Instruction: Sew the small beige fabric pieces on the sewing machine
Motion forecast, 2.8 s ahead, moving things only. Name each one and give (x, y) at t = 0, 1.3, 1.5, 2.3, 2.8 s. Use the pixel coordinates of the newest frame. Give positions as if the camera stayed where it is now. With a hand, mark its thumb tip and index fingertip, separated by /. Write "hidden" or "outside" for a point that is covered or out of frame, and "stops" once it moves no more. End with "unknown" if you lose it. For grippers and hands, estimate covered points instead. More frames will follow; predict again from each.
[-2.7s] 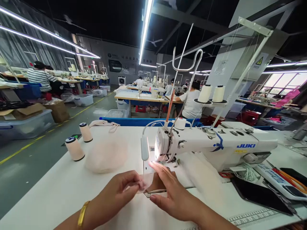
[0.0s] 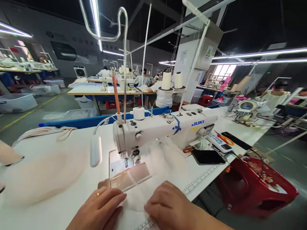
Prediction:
small sheer beige fabric piece: (136, 198) (125, 177) (126, 177) (124, 180) (125, 180)
right hand: (150, 216)/(143, 212) (125, 188)/(129, 181) (126, 184)/(129, 179) (128, 178)/(129, 180) (127, 177)/(130, 181)

